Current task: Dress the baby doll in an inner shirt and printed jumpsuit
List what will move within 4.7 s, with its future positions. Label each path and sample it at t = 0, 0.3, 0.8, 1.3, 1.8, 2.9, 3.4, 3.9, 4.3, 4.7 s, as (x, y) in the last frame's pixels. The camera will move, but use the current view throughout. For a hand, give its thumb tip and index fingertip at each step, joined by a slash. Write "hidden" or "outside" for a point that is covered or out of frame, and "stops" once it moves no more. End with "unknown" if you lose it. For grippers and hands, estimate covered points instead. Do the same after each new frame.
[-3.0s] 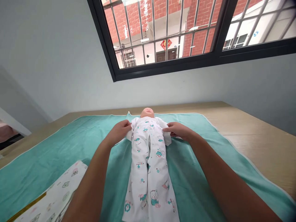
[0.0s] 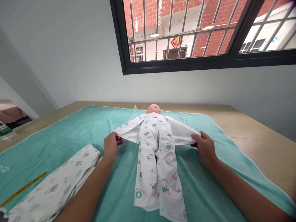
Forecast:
white printed long-sleeved baby shirt: (154, 124) (155, 124) (151, 123) (148, 124) (148, 125) (156, 125) (154, 125) (150, 125) (153, 125) (155, 131)
left hand: (116, 134)/(119, 138) (128, 137)/(126, 127) (133, 139)/(131, 132) (131, 138)/(131, 137) (125, 130)/(126, 133) (145, 116)/(146, 121) (161, 136)/(159, 141) (161, 138)/(162, 140) (163, 141)/(162, 145) (140, 142)/(145, 134)
right hand: (191, 135)/(196, 140) (187, 134)/(186, 136) (154, 133)/(159, 137) (152, 116)/(151, 117) (150, 122)/(152, 115) (148, 126)/(149, 120) (156, 118)/(151, 113) (154, 112)/(149, 110) (162, 113)/(158, 111) (148, 119)/(147, 120)

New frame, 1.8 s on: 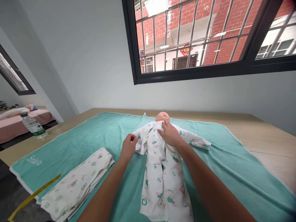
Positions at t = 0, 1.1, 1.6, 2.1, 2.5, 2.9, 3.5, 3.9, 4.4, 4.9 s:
white printed long-sleeved baby shirt: (157, 133) (165, 133) (164, 134) (160, 133) (163, 134) (164, 139) (164, 137) (164, 138) (168, 139) (165, 138)
left hand: (136, 136)/(136, 139) (155, 124)/(155, 129) (170, 145)/(169, 149) (170, 147)/(171, 149) (173, 150)/(171, 154) (150, 149)/(155, 142) (143, 154)/(143, 160) (143, 153)/(143, 158) (170, 126)/(170, 122) (166, 129)/(169, 123)
right hand: (159, 129)/(162, 123) (157, 134)/(158, 127) (166, 127)/(160, 121) (163, 120)/(159, 118) (172, 122)/(167, 119) (158, 127)/(156, 128) (149, 136)/(150, 138) (166, 117)/(162, 119) (170, 121)/(169, 125) (167, 124)/(166, 123)

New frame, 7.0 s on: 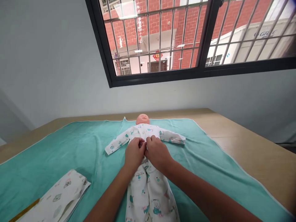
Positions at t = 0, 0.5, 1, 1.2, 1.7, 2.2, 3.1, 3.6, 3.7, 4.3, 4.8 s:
left hand: (145, 143)/(145, 144) (145, 140)/(144, 143) (147, 138)/(147, 138) (147, 137)/(147, 137) (147, 138)/(148, 138) (147, 139)/(148, 138) (147, 139)/(147, 137) (149, 140)/(151, 139) (149, 141)/(151, 140) (147, 140)/(149, 140) (147, 142)/(147, 141)
right hand: (147, 148)/(147, 145) (151, 142)/(151, 144) (151, 141)/(150, 143) (151, 142)/(150, 144) (151, 140)/(150, 144) (150, 143)/(150, 139) stops

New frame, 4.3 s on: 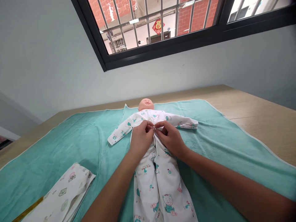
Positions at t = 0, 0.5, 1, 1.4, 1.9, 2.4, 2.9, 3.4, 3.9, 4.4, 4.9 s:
left hand: (152, 129)/(154, 128) (152, 130)/(152, 130) (147, 130)/(149, 123) (148, 120)/(149, 120) (146, 120)/(146, 122) (149, 118)/(148, 121) (148, 118)/(148, 121) (148, 119)/(148, 122) (150, 120)/(149, 120) (147, 119)/(149, 117) (150, 118)/(150, 116)
right hand: (157, 131)/(156, 128) (156, 131)/(155, 128) (160, 130)/(157, 127) (153, 120)/(154, 121) (150, 121)/(153, 123) (153, 117)/(154, 120) (153, 117)/(155, 120) (154, 118)/(154, 120) (152, 118)/(152, 119) (149, 120)/(155, 121) (153, 120)/(155, 120)

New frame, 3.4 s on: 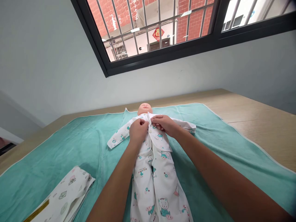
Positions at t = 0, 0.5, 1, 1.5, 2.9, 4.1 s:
left hand: (147, 123)/(147, 126) (148, 123)/(147, 123) stops

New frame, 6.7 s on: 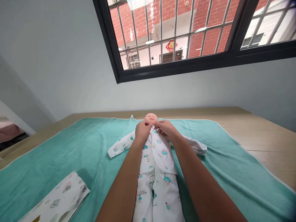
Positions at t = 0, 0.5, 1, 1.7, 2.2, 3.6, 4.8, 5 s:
left hand: (152, 125)/(152, 128) (151, 126)/(153, 126) (151, 125)/(152, 124) (151, 124)/(153, 124) (152, 125)/(154, 124) (152, 128)/(155, 126) (150, 126)/(147, 122) (150, 125)/(146, 122)
right hand: (153, 125)/(156, 128) (153, 127)/(154, 127) (153, 125)/(154, 126) (153, 125)/(153, 126) (154, 124)/(155, 127) (153, 128)/(154, 127) (152, 127)/(150, 128) (152, 126)/(150, 129)

